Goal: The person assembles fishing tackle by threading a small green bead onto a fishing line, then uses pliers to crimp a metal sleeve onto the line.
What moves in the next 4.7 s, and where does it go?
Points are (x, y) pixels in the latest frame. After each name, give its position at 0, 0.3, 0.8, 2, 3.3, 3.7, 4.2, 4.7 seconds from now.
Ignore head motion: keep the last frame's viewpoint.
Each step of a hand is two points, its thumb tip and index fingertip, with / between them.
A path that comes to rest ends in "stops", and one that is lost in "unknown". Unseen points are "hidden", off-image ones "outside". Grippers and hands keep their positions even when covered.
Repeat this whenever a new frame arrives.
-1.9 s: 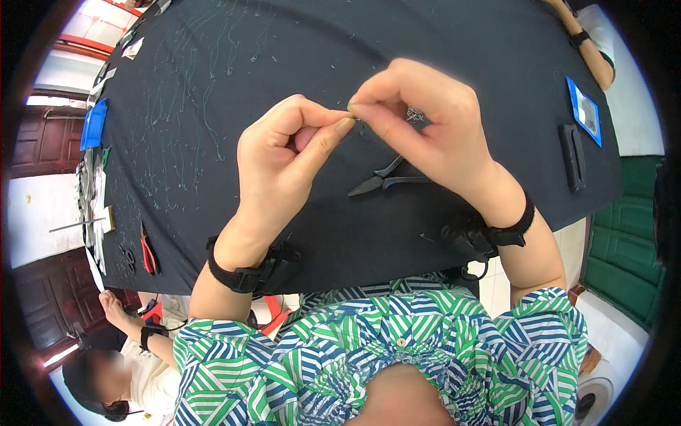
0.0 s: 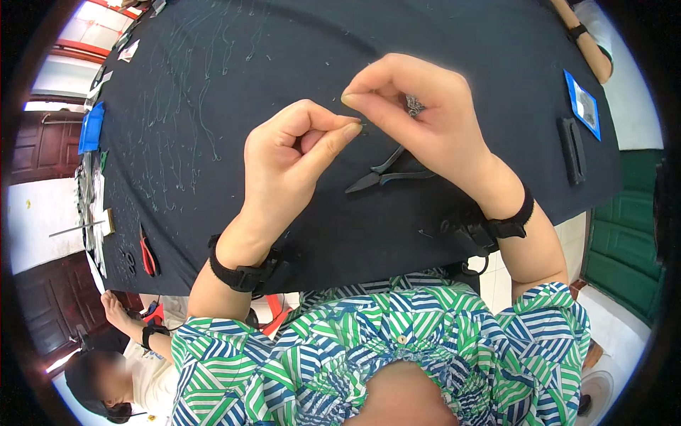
black pliers with blue-trimmed handles: (383, 176) (383, 176) hidden (370, 100) (367, 103) (418, 66) (496, 29) (502, 31)
thin green fishing line: (358, 119) (351, 115) (310, 144) (296, 79) (312, 87) (310, 66) (355, 23) (355, 25)
left hand: (351, 130)/(346, 128) (344, 126)/(337, 121) (283, 95)/(295, 98) (285, 82)/(290, 80) (304, 90)/(304, 92) (286, 80)/(288, 85) (263, 71)/(266, 68) (256, 72)/(257, 70)
right hand: (359, 105)/(361, 96) (347, 103)/(350, 106) (343, 189)/(353, 179) (381, 96)/(366, 105) (376, 121)/(399, 108) (418, 78)/(444, 72) (493, 38)/(517, 54) (498, 39)/(519, 56)

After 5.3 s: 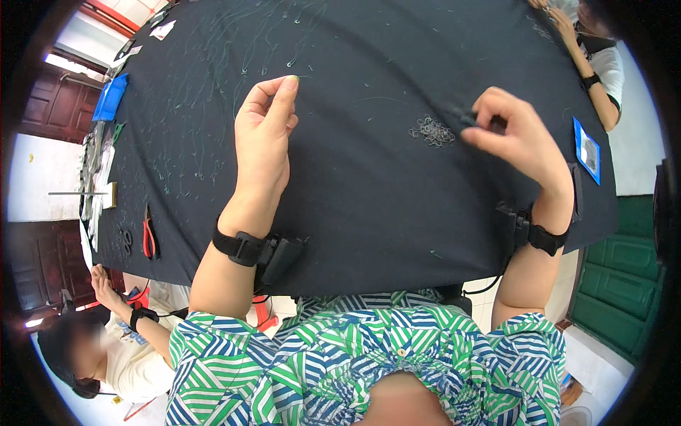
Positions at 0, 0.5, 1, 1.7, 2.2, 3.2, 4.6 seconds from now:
black pliers with blue-trimmed handles: (468, 118) (403, 187) stops
thin green fishing line: (367, 98) (388, 105) (380, 115) (379, 116) (404, 115) (444, 164) (383, 155)
left hand: (292, 81)/(295, 82) (353, 116)/(352, 112) (376, 149)/(374, 143) (374, 147)/(374, 140) (362, 129)/(363, 126) (394, 170)/(392, 168) (376, 158)/(372, 157)
right hand: (472, 137)/(491, 132) (420, 191)/(432, 175) (393, 157)/(393, 150) (395, 147)/(397, 146) (437, 113)/(442, 114) (529, 175)/(501, 156) (397, 169)/(391, 142)

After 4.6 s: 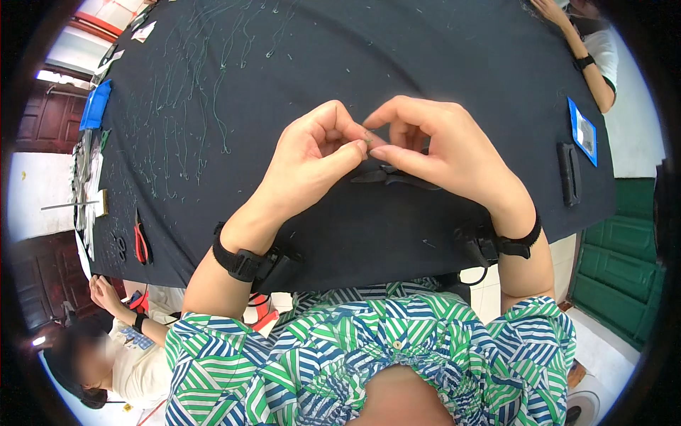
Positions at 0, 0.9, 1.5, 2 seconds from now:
thin green fishing line: (368, 141) (373, 128) stops
left hand: (361, 144)/(357, 143) (369, 136)/(370, 134) stops
right hand: (384, 154)/(376, 126) (391, 133)/(387, 125) (385, 135)/(391, 126) (391, 129)/(393, 123)

